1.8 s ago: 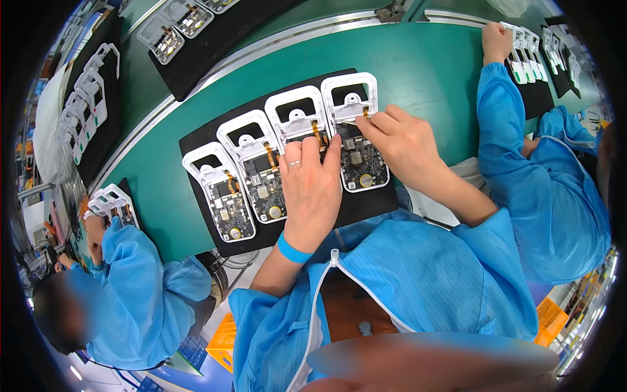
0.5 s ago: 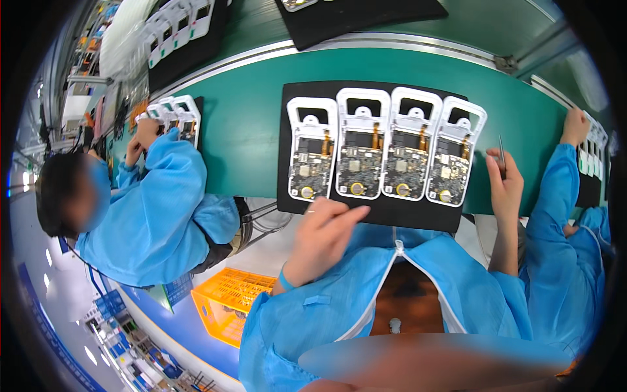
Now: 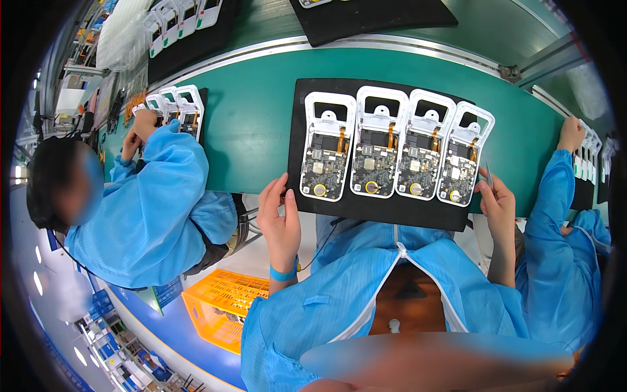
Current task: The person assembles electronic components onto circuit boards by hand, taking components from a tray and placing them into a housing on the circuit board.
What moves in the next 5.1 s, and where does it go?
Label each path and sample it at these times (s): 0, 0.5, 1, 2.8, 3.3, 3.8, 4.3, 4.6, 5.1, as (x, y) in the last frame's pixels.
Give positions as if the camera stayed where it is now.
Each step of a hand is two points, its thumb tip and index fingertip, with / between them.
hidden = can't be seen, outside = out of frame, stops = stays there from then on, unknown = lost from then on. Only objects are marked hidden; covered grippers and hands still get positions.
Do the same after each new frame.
metal tweezers: (489, 173) (483, 168) (309, 143) (290, 132) (290, 132) (290, 132) (291, 133) (292, 137) (310, 134)
left hand: (287, 193)/(284, 177) (284, 185)/(279, 169) (289, 165)/(284, 145) (280, 159)/(275, 138) (279, 159)/(276, 137) (281, 160)/(275, 140) (286, 162)/(280, 140) (289, 165)/(281, 143) (295, 172)/(285, 149)
right hand: (481, 181)/(477, 169) (477, 178)/(475, 165) (342, 167)/(326, 141) (309, 152)/(306, 144) (308, 154)/(304, 144) (309, 154)/(304, 137) (311, 155)/(302, 132) (314, 158)/(302, 135) (341, 160)/(329, 140)

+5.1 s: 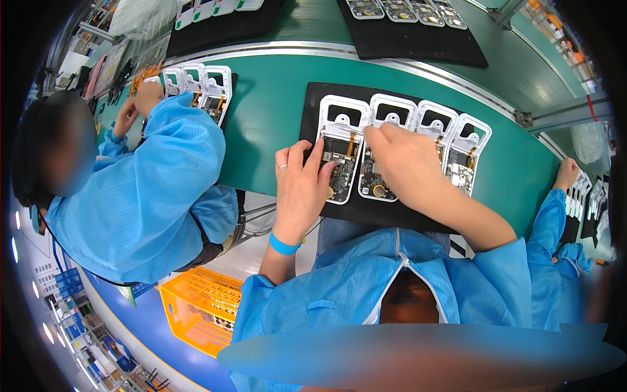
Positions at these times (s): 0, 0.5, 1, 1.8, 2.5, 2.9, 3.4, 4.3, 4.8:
black foam tray with white housings: (380, 155) (380, 155) (402, 153) (413, 132) (413, 132) (397, 136) (386, 127) (359, 89) (357, 56)
black foam tray with white housings: (409, 27) (409, 27) (409, 27) (409, 27) (422, 33) (442, 44) (467, 63) (467, 73) (480, 74)
metal tweezers: (353, 129) (511, 193) (512, 180) (539, 124) (524, 48) (543, 61) (558, 86) (535, 130) hidden
white housing with circuit board: (364, 7) (364, 7) (364, 7) (364, 7) outside (397, 3) (435, 18) (464, 39) (484, 43)
left hand: (329, 166)/(321, 142) (314, 178)/(310, 154) (341, 159)/(333, 137) (315, 148)/(296, 120) (435, 243)/(440, 228) (441, 222)/(449, 203) (413, 202)/(415, 181) (392, 145)/(390, 126) (407, 90)/(401, 81)
right hand: (380, 156)/(372, 137) (505, 190)/(500, 186) (508, 188)/(500, 175) (533, 122)/(526, 124) (514, 45)/(514, 57) (533, 59)/(531, 67) (546, 82)/(546, 90) (527, 121)/(525, 128) (534, 122)/(536, 132)

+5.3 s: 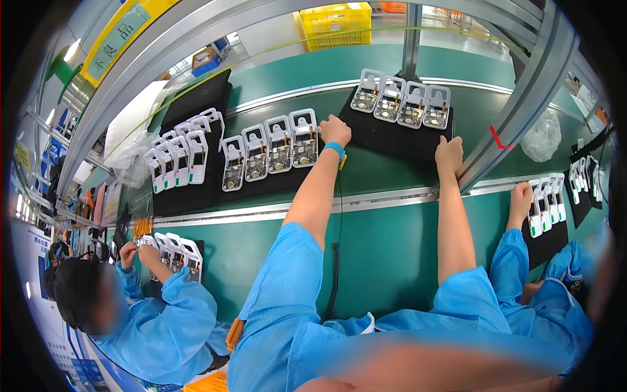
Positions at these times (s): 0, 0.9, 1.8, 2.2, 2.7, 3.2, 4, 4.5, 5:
black foam tray with white housings: (397, 120) (330, 182) (337, 256) stops
metal tweezers: hidden (440, 229) (432, 270) (277, 225) (264, 240) (390, 193) (378, 173) (373, 182) (370, 182)
white housing with circuit board: (367, 90) (264, 187) (240, 247) (246, 232) (259, 244) (270, 237) stops
left hand: (343, 128)/(332, 124) (244, 261)/(239, 243) (232, 317)/(221, 295) (218, 204)/(221, 194) (235, 215)/(240, 208) (314, 239)/(318, 220) (356, 183)/(357, 177) (350, 186)/(358, 179) (349, 187)/(355, 180)
right hand: (442, 135)/(452, 142) (422, 239)/(433, 237) (415, 264)/(421, 264) (279, 232)/(280, 228) (268, 241)/(269, 236) (394, 193)/(393, 189) (384, 172)/(385, 173) (382, 180)/(380, 176) (379, 180)/(378, 176)

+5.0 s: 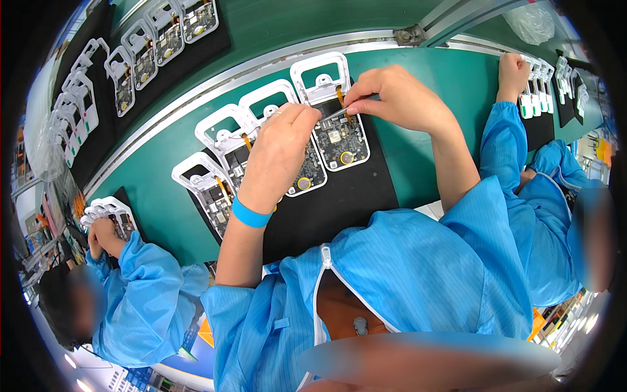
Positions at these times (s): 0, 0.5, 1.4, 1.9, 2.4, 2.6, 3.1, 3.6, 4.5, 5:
metal tweezers: (338, 114) (336, 113) (333, 114) (331, 116) (332, 115) (332, 116) (332, 116) (374, 98) (376, 107) (368, 118)
left hand: (305, 132)/(314, 118) (308, 125)/(314, 117) (299, 156)/(316, 134) (300, 153)/(313, 131) (302, 150)/(314, 131) (298, 148)/(315, 131) (291, 145)/(315, 130) (299, 154)/(319, 133) (222, 269)/(222, 253) (281, 270)/(282, 263)
right hand: (353, 109)/(349, 102) (351, 109)/(348, 102) (345, 113)/(348, 109) (342, 113)/(346, 110) (345, 113)/(347, 107) (346, 113)/(346, 107) (345, 115)/(346, 108) (369, 106)/(371, 92) (390, 109)/(388, 113) (380, 124)/(380, 121)

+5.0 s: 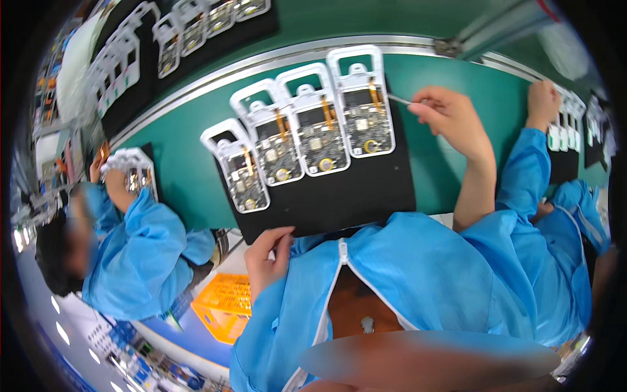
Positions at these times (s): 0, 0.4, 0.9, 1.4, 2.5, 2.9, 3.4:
metal tweezers: (403, 101) (407, 92) (392, 84) (397, 78) (402, 71) (401, 71) (401, 77)
left hand: (290, 239)/(293, 231) (371, 104)/(374, 96) (379, 98)/(377, 90) (382, 93)/(379, 83) (385, 94)/(387, 78) stops
right hand: (413, 107)/(414, 106) (417, 91)/(421, 95) (408, 82)/(412, 88) (405, 76)/(408, 79) (411, 69)/(410, 72) (409, 70)/(411, 73) (410, 76)/(411, 78)

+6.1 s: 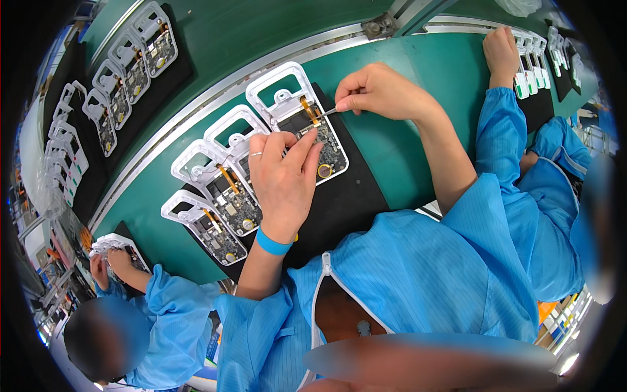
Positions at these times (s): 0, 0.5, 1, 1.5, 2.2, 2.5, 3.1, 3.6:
metal tweezers: (330, 112) (328, 110) (330, 111) (326, 109) (328, 110) (344, 115) (325, 102) (321, 114)
right hand: (338, 109)/(344, 108) (338, 106)/(342, 105) (339, 108)/(342, 106) (337, 99)/(340, 96) (340, 106)/(342, 100) (354, 118)/(352, 110) (315, 129)/(336, 123) (314, 130)/(326, 125)

